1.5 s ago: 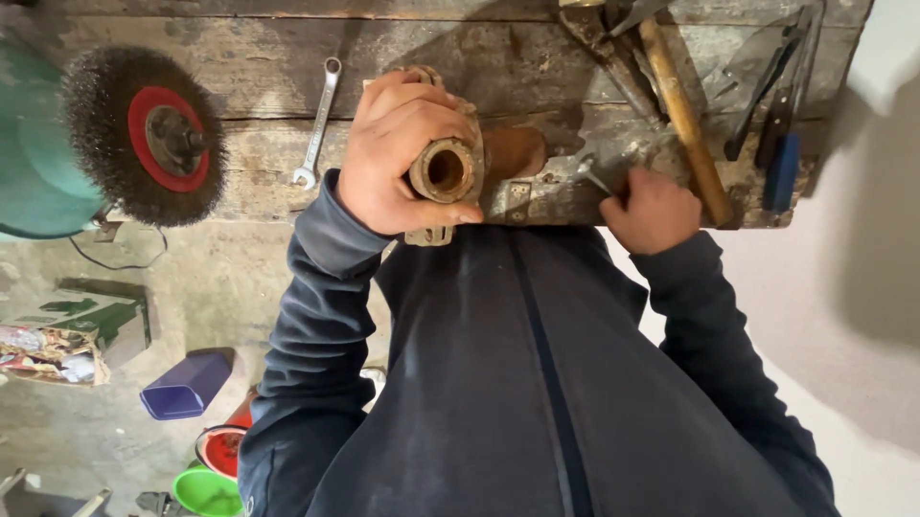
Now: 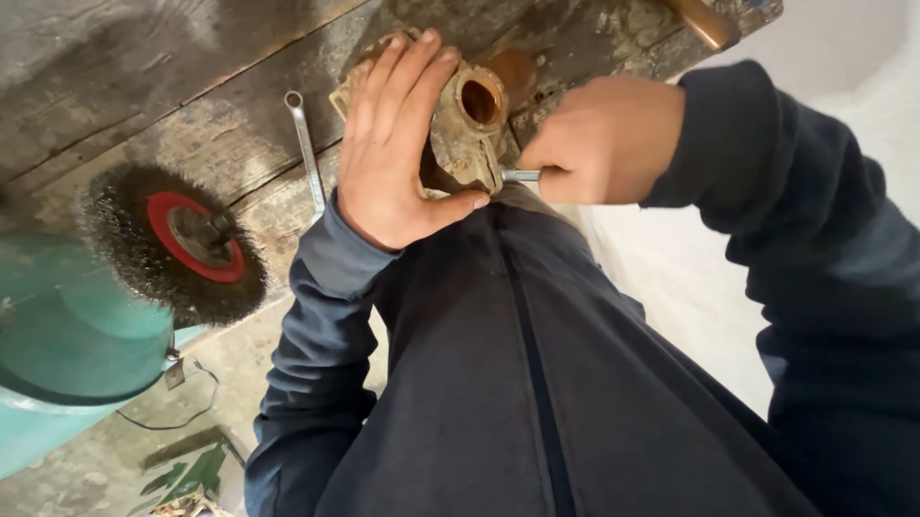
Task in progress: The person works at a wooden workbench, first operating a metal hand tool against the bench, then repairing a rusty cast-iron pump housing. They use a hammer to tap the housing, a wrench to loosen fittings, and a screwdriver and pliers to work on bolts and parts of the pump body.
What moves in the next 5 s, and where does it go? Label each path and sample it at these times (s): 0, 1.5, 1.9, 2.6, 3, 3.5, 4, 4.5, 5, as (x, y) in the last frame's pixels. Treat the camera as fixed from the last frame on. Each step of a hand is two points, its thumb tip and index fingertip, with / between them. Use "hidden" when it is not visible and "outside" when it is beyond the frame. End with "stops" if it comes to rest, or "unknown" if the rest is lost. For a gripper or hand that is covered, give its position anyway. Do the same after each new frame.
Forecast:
silver combination wrench: (538, 175) (520, 165) (521, 176) (531, 170) (533, 182) (515, 196) (529, 180) (521, 169) (514, 155)
left hand: (476, 197)/(447, 54) (508, 81)/(484, 61) (506, 72)/(487, 57) (492, 60)/(469, 40) (491, 56)/(466, 34) (509, 66)/(489, 45) (516, 88)/(500, 63) (514, 93)/(495, 67) (497, 71)/(494, 50)
right hand: (551, 178)/(543, 179) (534, 182)/(541, 185) (530, 182)/(520, 178) (524, 172)/(576, 203) (535, 187)/(554, 220) (521, 201)/(508, 212) (534, 192)/(524, 217) (535, 180)/(554, 191) (538, 159)/(557, 158)

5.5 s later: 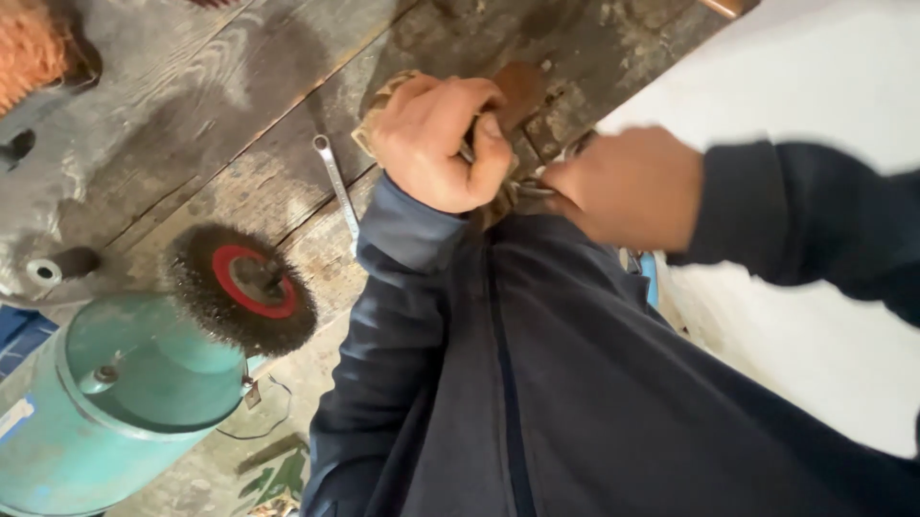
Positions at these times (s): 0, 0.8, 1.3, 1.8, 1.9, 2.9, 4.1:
silver combination wrench: (543, 191) (528, 207) (547, 172) (568, 196) (561, 192) (550, 213) (556, 192)
left hand: (489, 115)/(492, 96) (505, 122)/(504, 110) (509, 126)/(506, 111) (514, 126)/(509, 110) (512, 126)/(506, 109) (512, 121)/(515, 107) (549, 136)/(539, 120)
right hand: (549, 209)/(554, 195) (527, 223)/(514, 223) (537, 201)/(528, 211) (570, 211)/(555, 207) (560, 203)/(575, 209) (563, 232)/(556, 214) (559, 214)/(548, 207)

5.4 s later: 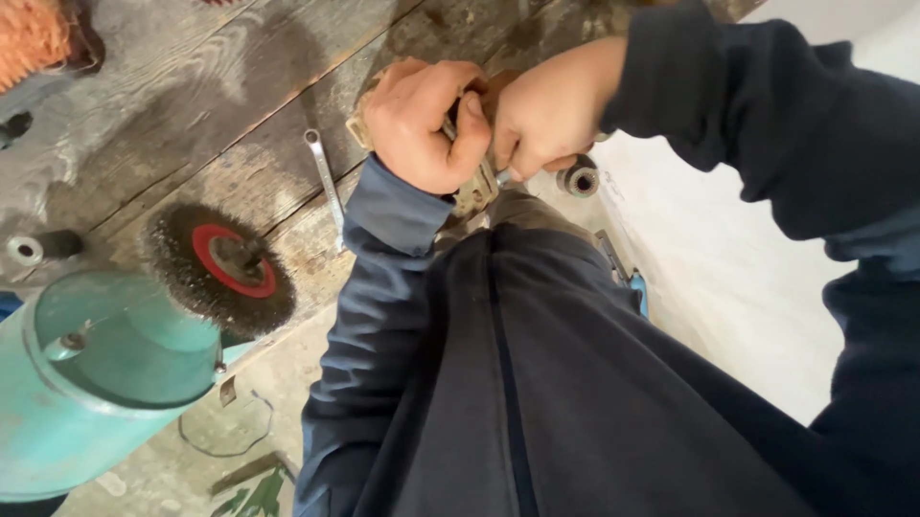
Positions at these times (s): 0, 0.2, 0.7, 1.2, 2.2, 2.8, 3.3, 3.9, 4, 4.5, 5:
silver combination wrench: (509, 175) (517, 186) (487, 187) (489, 190) (538, 187) (530, 161) (558, 129) (529, 184) (528, 192) (497, 186) (542, 167)
left hand: (474, 93)/(477, 80) (476, 94)/(481, 79) (482, 98)/(485, 87) (487, 99)/(483, 87) (497, 106)/(491, 92) (493, 101)/(480, 90) (489, 103)/(481, 85) (485, 88)/(481, 82) (489, 90)/(485, 81) (501, 100)/(496, 84) (530, 111)/(517, 83)
right hand: (518, 181)/(550, 174) (523, 193)/(518, 183) (488, 204)/(491, 216) (494, 202)/(496, 220) (542, 195)/(509, 174) (534, 167)/(519, 160) (533, 165)/(589, 148) (539, 195)/(536, 186) (539, 207)/(532, 199) (506, 198)/(493, 217) (552, 178)/(532, 186)

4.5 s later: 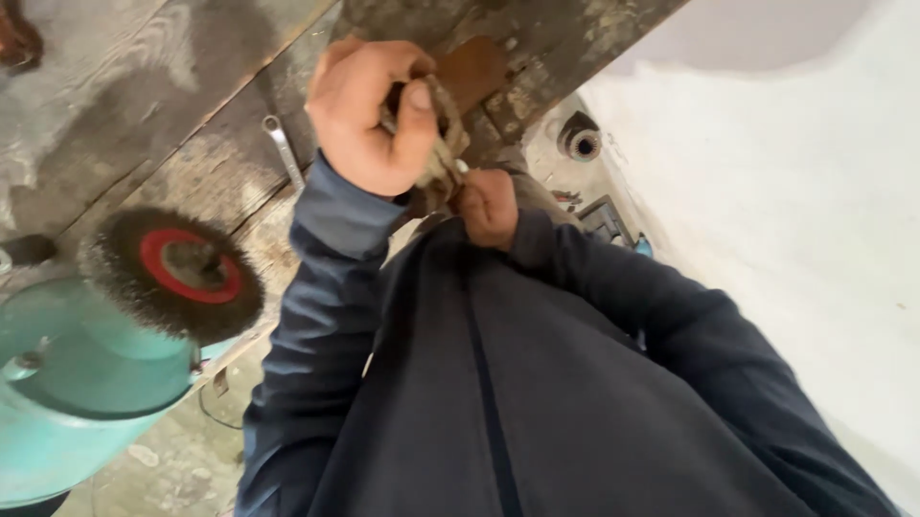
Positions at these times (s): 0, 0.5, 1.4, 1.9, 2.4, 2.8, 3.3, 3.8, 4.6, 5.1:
silver combination wrench: (461, 172) (507, 150) (582, 99) (487, 82) (481, 99) (545, 212) (487, 199) (490, 185) (494, 181) (494, 177)
left hand: (424, 85)/(420, 66) (459, 96)/(446, 63) (464, 98)/(451, 72) (458, 102)/(440, 75) (441, 95)/(428, 67) (437, 117)/(436, 88) (400, 109)/(406, 117) (401, 102)/(406, 112) (418, 92)/(417, 102) (431, 89)/(422, 89)
right hand: (469, 185)/(460, 206) (518, 163)/(498, 171) (565, 128)/(545, 145) (476, 95)/(483, 134) (475, 124)/(482, 147) (544, 215)/(532, 214) (493, 211)/(479, 216) (509, 202)/(494, 203) (513, 194)/(497, 192) (515, 194)/(492, 198)

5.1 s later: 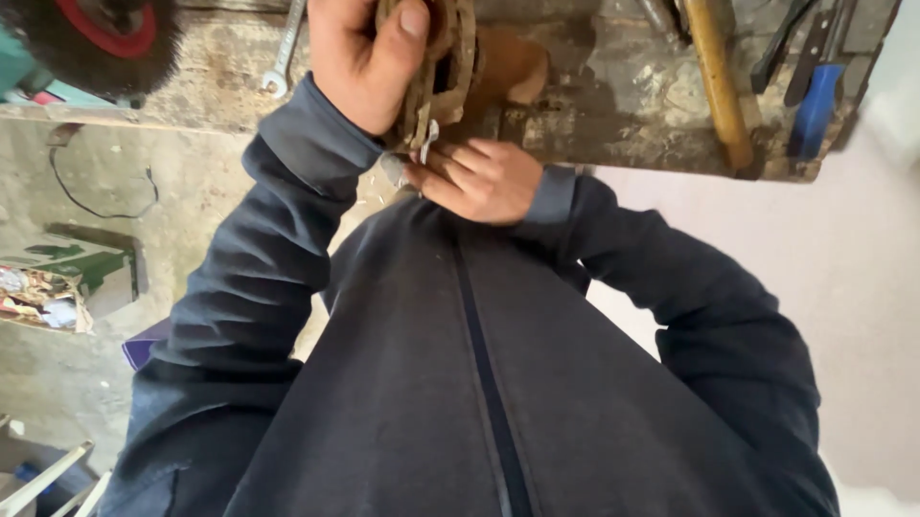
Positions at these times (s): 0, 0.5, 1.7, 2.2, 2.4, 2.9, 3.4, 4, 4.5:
silver combination wrench: (425, 149) (425, 144) (485, 70) (442, 77) (478, 81) (418, 145) (428, 140) (428, 138) (442, 141)
left hand: (416, 7)/(414, 2) (415, 5)/(412, 0) (411, 6)/outside (415, 1)/outside outside outside outside outside outside
right hand: (431, 181)/(407, 166) (431, 180)/(421, 164) (528, 17)/(501, 54) outside/(445, 24) (484, 72)/(472, 84) (421, 197)/(380, 179) (426, 154)/(425, 145) (424, 159)/(426, 150) (439, 161)/(441, 152)

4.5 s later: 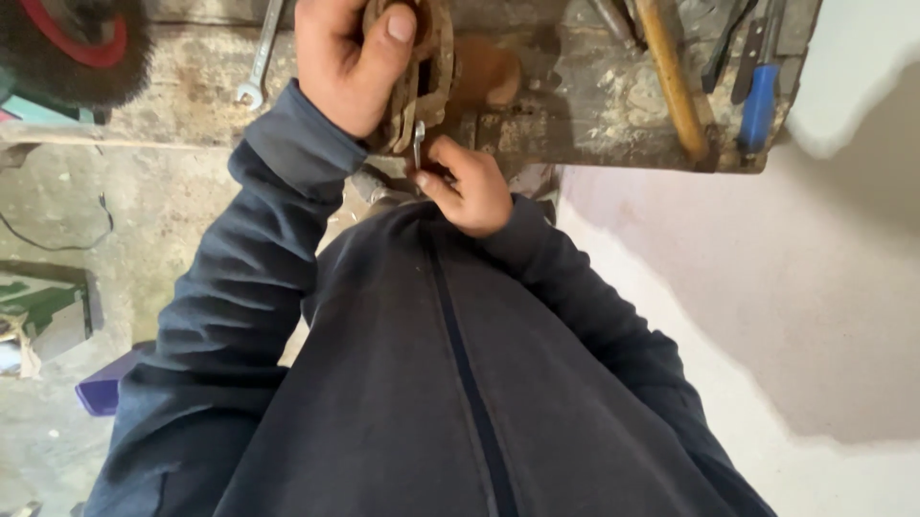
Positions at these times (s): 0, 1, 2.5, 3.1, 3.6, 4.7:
silver combination wrench: (418, 152) (482, 224) (445, 173) (418, 133) (424, 148) (415, 158)
left hand: (400, 4)/(401, 6) (399, 13)/outside (403, 12)/outside (405, 13)/outside (413, 41)/outside (416, 174)/(401, 177)
right hand: (416, 171)/(417, 162) (506, 236)/(487, 205) (436, 198)/(442, 186) (415, 171)/(382, 161) (416, 183)/(401, 178) (452, 169)/(446, 160)

